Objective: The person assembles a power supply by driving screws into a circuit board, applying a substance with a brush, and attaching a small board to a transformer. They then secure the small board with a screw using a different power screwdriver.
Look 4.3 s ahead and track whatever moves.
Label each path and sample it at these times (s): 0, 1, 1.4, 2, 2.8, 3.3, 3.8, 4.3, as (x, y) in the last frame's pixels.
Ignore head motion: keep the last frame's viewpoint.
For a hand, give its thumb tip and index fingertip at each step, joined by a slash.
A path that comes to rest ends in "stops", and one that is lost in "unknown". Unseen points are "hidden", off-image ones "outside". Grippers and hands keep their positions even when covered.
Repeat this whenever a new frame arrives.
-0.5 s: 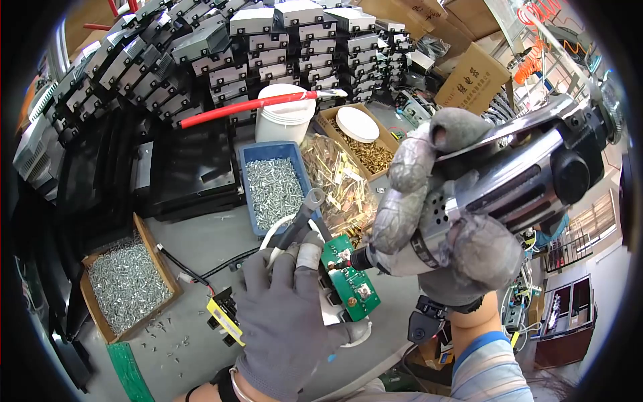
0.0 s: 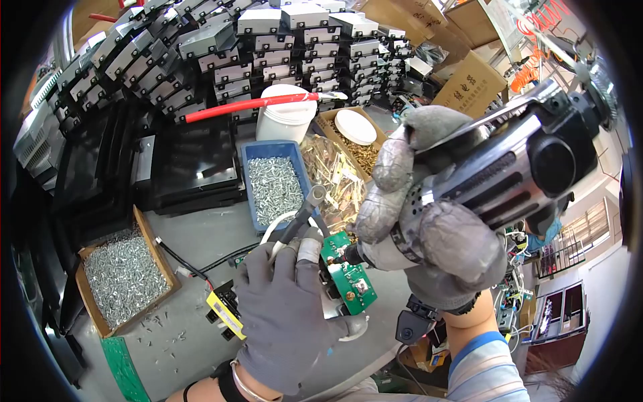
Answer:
silver and black pneumatic screwdriver: (477, 186) (484, 196) (486, 194) (490, 193) (475, 181) (465, 200) (464, 196) (463, 218)
right hand: (436, 222)/(416, 127) (524, 202)/(470, 104) (526, 214)/(481, 120) (525, 206)/(484, 123) (506, 192)/(457, 117) (492, 192)/(440, 120) (471, 180)/(422, 117) (476, 218)/(439, 130)

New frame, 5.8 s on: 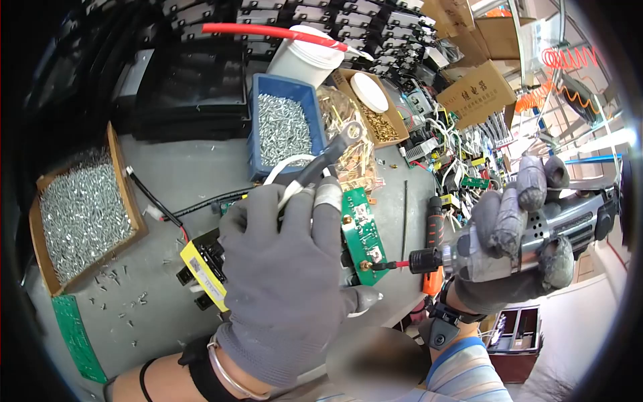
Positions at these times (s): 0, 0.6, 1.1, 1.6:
silver and black pneumatic screwdriver: (524, 239) (524, 242) (551, 257) (529, 202)
left hand: (362, 299)/(331, 189) (358, 300)/(323, 190) (362, 293)/(326, 197) (266, 179)/(272, 148)
right hand: (560, 257)/(545, 146) (576, 269)/(556, 148) (563, 283)/(558, 157) (508, 228)/(500, 198)

